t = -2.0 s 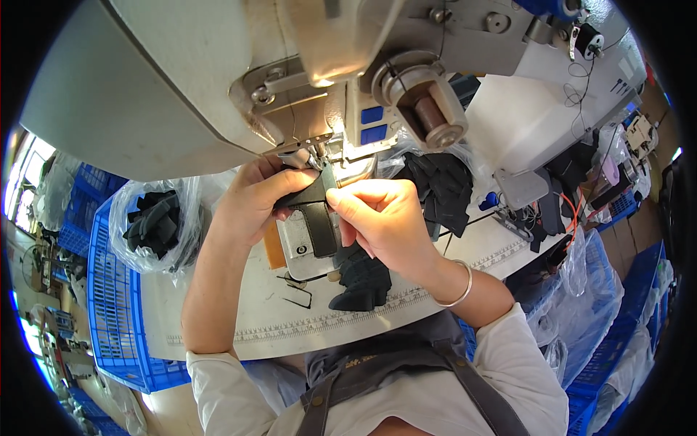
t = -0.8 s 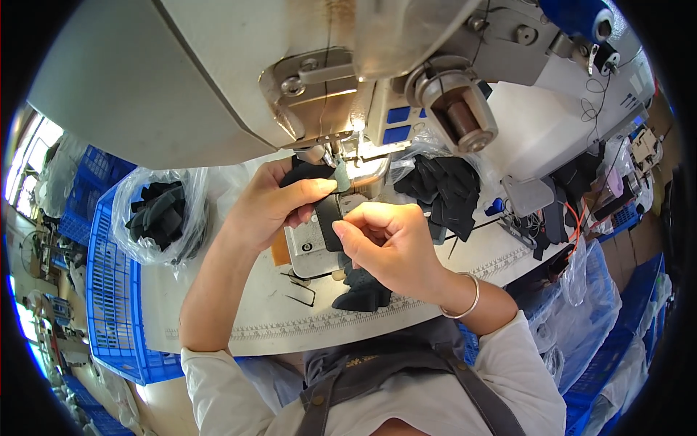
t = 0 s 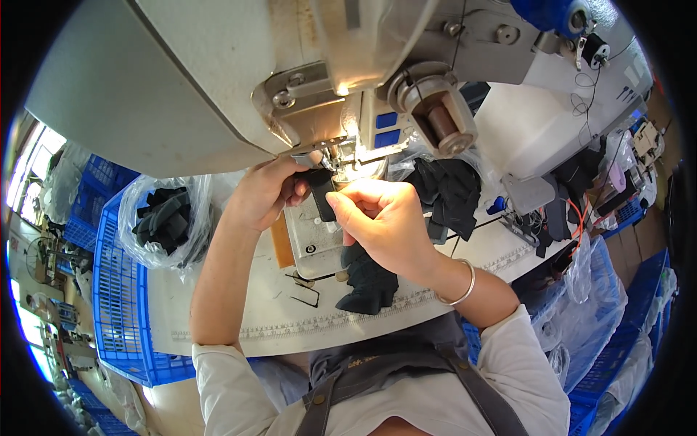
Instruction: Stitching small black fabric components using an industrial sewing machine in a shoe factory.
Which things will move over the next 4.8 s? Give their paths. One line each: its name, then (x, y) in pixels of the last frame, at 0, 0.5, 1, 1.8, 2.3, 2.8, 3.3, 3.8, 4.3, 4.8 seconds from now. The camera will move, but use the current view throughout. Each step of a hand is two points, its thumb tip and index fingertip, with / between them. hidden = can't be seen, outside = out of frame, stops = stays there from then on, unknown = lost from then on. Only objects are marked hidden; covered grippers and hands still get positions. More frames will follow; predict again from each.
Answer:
dark fabric pad with black tab attached: (320, 185) (317, 181) (163, 211) hidden hidden hidden hidden hidden hidden hidden
dark grey fabric pad: (357, 303) (357, 303) (357, 303) (363, 299) (351, 293) (351, 269) (349, 269) (351, 267) (351, 260) (318, 195)
black fabric tab: hidden hidden (442, 221) (442, 233) (427, 258) (365, 261) (364, 293) (381, 302) (383, 292) (339, 231)
left hand: (303, 155)/(315, 158) (295, 151)/(300, 155) (159, 212)/(151, 207) (364, 312)/(366, 290) (338, 297)/(337, 289) (353, 276)/(349, 277) (349, 274)/(338, 281) (354, 274)/(345, 276) (350, 265)/(351, 268) (319, 174)/(328, 169)
right hand: (333, 205)/(335, 217) (352, 210)/(352, 224) (447, 233)/(441, 202) (451, 241)/(450, 220) (446, 249)/(445, 238) (378, 291)/(380, 277) (370, 293)/(376, 286) (374, 280)/(385, 282) (379, 270)/(389, 274) (347, 197)/(344, 211)

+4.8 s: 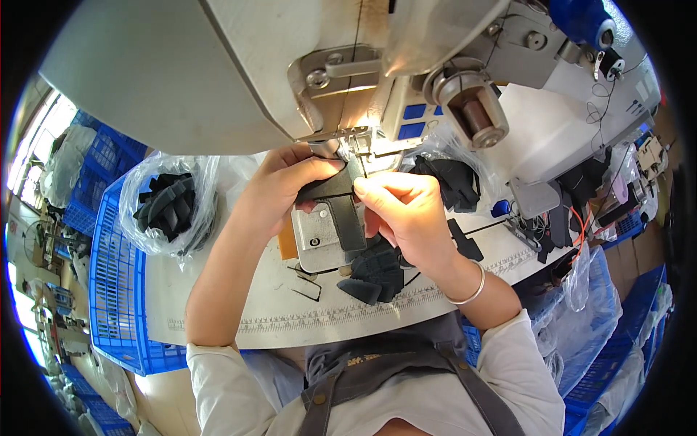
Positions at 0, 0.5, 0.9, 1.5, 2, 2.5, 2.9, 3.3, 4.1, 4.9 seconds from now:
dark grey fabric pad: (329, 185) (325, 179) (327, 181) (330, 171) (327, 166) (329, 166) (284, 152) (171, 184) hidden hidden
black fabric tab: (347, 223) (340, 216) (342, 219) (338, 213) (335, 194) (338, 193) (294, 177) (182, 197) hidden hidden
dark grey fabric pad: (358, 290) (358, 290) (358, 290) (358, 290) (358, 290) (358, 290) (358, 290) (358, 290) (345, 294) (371, 247)
black fabric tab: (465, 243) (465, 243) (465, 243) (465, 243) (465, 243) (465, 243) (465, 243) (465, 243) (439, 267) (387, 272)
left hand: (331, 164)/(339, 161) (323, 160)/(331, 152) (325, 161)/(333, 158) (333, 172)/(335, 175) (319, 153)/(322, 149) (322, 148)/(327, 146) (277, 150)/(275, 142) (158, 183)/(147, 181) (350, 305)/(346, 289) (370, 255)/(358, 253)
right hand: (358, 189)/(354, 204) (356, 184)/(354, 204) (356, 184)/(352, 203) (346, 221)/(345, 236) (342, 195)/(349, 222) (347, 194)/(355, 223) (429, 220)/(426, 215) (458, 237)/(462, 208) (445, 262)/(435, 246) (389, 279)/(388, 261)

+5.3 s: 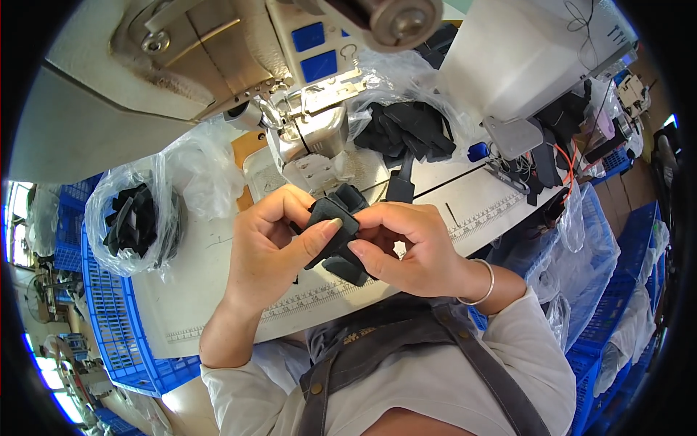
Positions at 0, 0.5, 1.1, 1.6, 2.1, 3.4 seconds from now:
dark grey fabric pad: (330, 221) (325, 214) (273, 172) (278, 158) (273, 160) (272, 145)
black fabric tab: (355, 246) (369, 254) (310, 222) (300, 204) (289, 204) (296, 192)
left hand: (332, 231)/(315, 233) (330, 221)/(325, 212) (282, 157)/(284, 176) (275, 138)/(280, 138) (270, 141)/(277, 140) (278, 145)/(277, 161)
right hand: (357, 253)/(351, 233) (359, 225)/(363, 227) (311, 177)/(319, 193) (307, 161)/(315, 183) (303, 163)/(315, 192) (306, 193)/(317, 214)

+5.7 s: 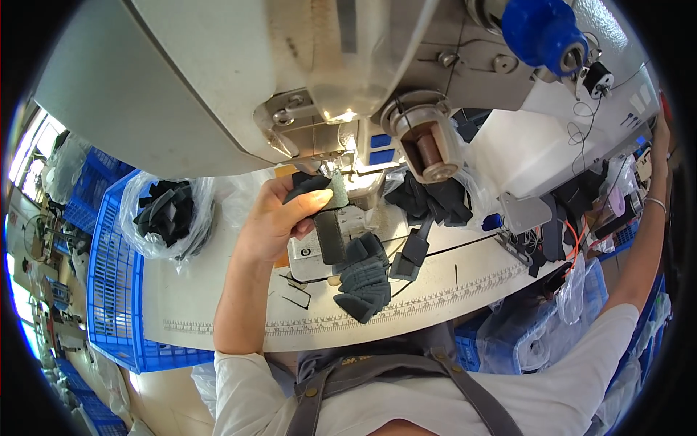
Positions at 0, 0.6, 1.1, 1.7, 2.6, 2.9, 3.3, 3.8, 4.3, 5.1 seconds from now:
dark grey fabric pad: (320, 190) (323, 187) (327, 186) (324, 183) (320, 183) (321, 182) (240, 172) (173, 196) hidden hidden
black fabric tab: (330, 237) (329, 232) (331, 231) (329, 224) (323, 206) (325, 209) (258, 194) (180, 207) hidden hidden
dark grey fabric pad: (353, 307) (353, 307) (353, 307) (353, 307) (353, 307) (353, 307) (353, 307) (353, 307) (357, 306) (358, 272)
black fabric tab: (416, 245) (416, 245) (416, 245) (416, 245) (416, 245) (416, 245) (416, 245) (416, 245) (423, 246) (382, 302)
left hand: (324, 192)/(325, 193) (323, 186)/(322, 191) (332, 189)/(323, 201) (330, 186)/(328, 182) (313, 165)/(320, 164) (314, 167)/(319, 167) (242, 163)/(243, 171) (171, 192)/(151, 199) (354, 319)/(349, 298) (357, 282)/(353, 280)

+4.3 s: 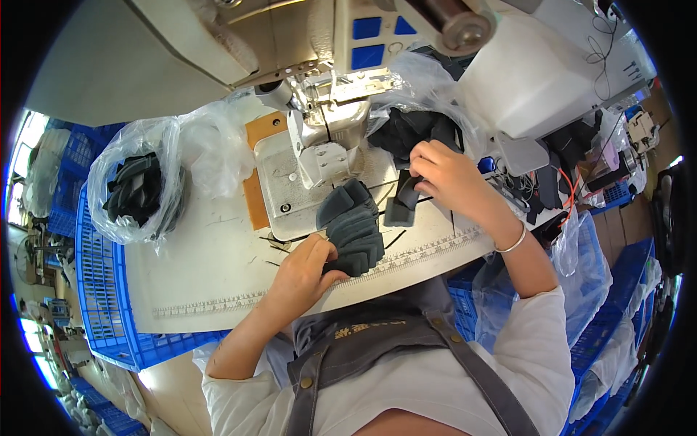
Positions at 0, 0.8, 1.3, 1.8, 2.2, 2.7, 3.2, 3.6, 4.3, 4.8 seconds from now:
dark grey fabric pad: (344, 265) (338, 225) (341, 236) (341, 235) (338, 213) (286, 147) (288, 135) (289, 139) (286, 125) (286, 126)
black fabric tab: (409, 192) (371, 257) (376, 265) (378, 268) (372, 252) (312, 195) (306, 180) (304, 184) (298, 173) (300, 172)
left hand: (343, 279)/(334, 256) (340, 238)/(334, 235) (341, 249)/(326, 252) (341, 247)/(327, 249) (340, 224)/(343, 219) (291, 134)/(298, 138) (290, 126)/(295, 119) (288, 126)/(292, 119) (293, 128)/(297, 132) (295, 133)/(293, 139)
right hand: (422, 186)/(421, 177) (366, 242)/(365, 227) (365, 255)/(371, 244) (365, 250)/(371, 243) (369, 225)/(381, 229) (323, 152)/(325, 170) (322, 143)/(329, 167) (322, 147)/(325, 171) (304, 177)/(315, 201) (303, 176)/(314, 199)

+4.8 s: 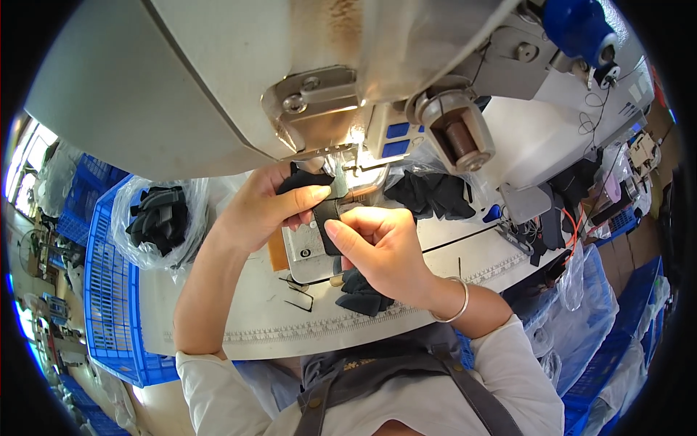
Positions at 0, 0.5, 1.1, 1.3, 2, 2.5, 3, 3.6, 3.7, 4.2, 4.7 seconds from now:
dark grey fabric pad: (317, 183) (316, 181) (317, 181) (311, 182) (173, 194) hidden hidden hidden hidden hidden hidden
black fabric tab: (329, 227) (322, 206) (324, 208) (321, 205) hidden hidden hidden hidden hidden hidden hidden
dark grey fabric pad: hidden hidden hidden hidden (354, 249) (353, 251) (368, 260) (357, 252) (355, 254) stops
black fabric tab: hidden hidden hidden hidden (407, 258) (434, 249) (385, 242) (391, 272) (383, 272) (374, 285) (378, 297)
left hand: (324, 188)/(320, 192) (307, 168)/(313, 163) (310, 168)/(314, 167) (311, 169)/(315, 166) (196, 219)/(188, 213) (355, 275)/(338, 247) (346, 256)/(339, 251) (359, 260)/(350, 258) (360, 261)/(348, 261) (357, 265)/(342, 268) (362, 263)/(348, 264)
right hand: (330, 228)/(338, 249) (328, 204)/(344, 235) (328, 214)/(337, 235) (328, 217)/(332, 228) (429, 250)/(417, 240) (434, 275)/(445, 267) (397, 272)/(401, 264) (371, 277)/(386, 279) (370, 281)/(377, 278) (366, 283)/(376, 279) (373, 271)/(386, 281)

